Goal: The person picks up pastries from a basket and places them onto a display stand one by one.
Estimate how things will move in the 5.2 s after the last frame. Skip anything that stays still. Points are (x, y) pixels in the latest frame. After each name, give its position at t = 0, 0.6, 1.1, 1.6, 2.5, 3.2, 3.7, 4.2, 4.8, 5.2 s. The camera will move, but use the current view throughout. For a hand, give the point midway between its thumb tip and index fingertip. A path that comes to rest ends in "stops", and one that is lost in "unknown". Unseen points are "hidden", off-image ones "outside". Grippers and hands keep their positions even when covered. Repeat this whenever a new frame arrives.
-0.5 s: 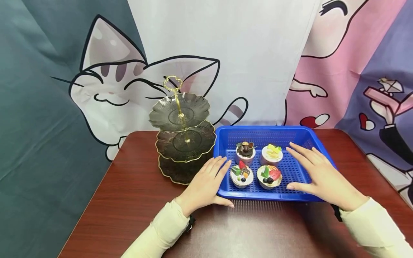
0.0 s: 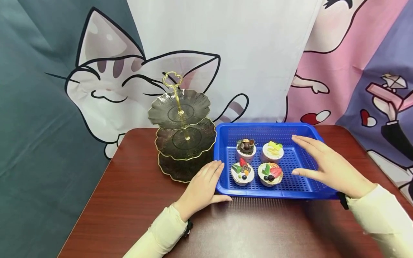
small round cake with yellow topping: (272, 152) (272, 152) (272, 152) (272, 152) (272, 154) (274, 150) (273, 144) (266, 129) (250, 112) (233, 96)
right hand: (292, 156) (282, 139) (277, 143) (275, 151) (274, 154) (278, 148) (278, 141) (272, 127) (255, 108) (239, 91)

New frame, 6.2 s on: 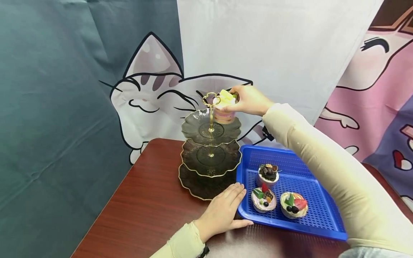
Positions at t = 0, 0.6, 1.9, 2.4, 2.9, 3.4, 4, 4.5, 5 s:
small round cake with yellow topping: (225, 107) (216, 109) stops
right hand: (226, 103) (217, 105) (233, 105) (248, 114) (263, 134) (275, 153) (280, 165) (277, 170) (273, 174)

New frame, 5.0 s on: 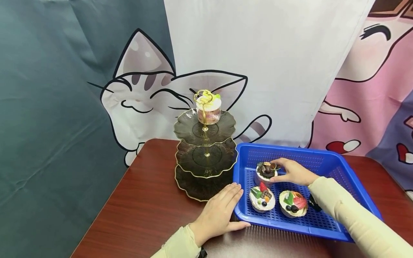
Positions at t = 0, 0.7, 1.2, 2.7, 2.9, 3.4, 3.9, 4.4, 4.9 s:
small round cake with chocolate topping: (267, 173) (266, 173) (268, 173) (274, 156) (274, 152) (269, 141) (263, 128) (254, 116) (230, 118)
right hand: (271, 173) (267, 174) (270, 174) (279, 154) (278, 149) (274, 137) (269, 124) (258, 112) (235, 114)

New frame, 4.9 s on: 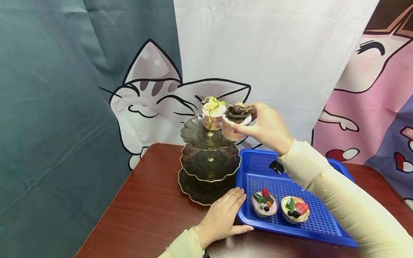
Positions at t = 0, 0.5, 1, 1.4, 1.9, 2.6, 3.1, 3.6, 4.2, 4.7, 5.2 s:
small round cake with chocolate topping: (236, 123) (224, 127) (220, 130) stops
right hand: (240, 119) (227, 125) (222, 128) (221, 127) (221, 127) (220, 127) (227, 126) (234, 127) (246, 138) (254, 152) (260, 167)

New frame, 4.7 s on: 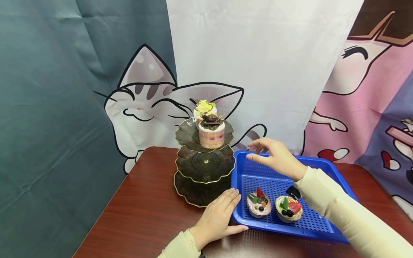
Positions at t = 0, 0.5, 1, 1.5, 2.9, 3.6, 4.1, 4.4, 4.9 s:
fruit tart with pale pink cream: (259, 204) (259, 204) (259, 204) (259, 204) (258, 202) (258, 202) (259, 201) (258, 198) (259, 193)
right hand: (248, 152) (254, 167) (257, 178) (260, 189) (259, 202) (259, 203) (260, 201) (260, 198) (261, 193)

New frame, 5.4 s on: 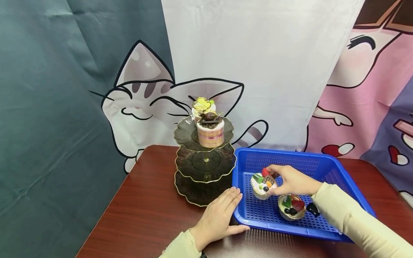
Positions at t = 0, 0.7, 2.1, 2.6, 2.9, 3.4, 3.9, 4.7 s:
fruit tart with pale pink cream: (263, 184) (260, 169) (211, 162) (202, 164) (198, 164) stops
right hand: (266, 185) (262, 169) (213, 160) (202, 161) (200, 161) (197, 161) (198, 160) (201, 161)

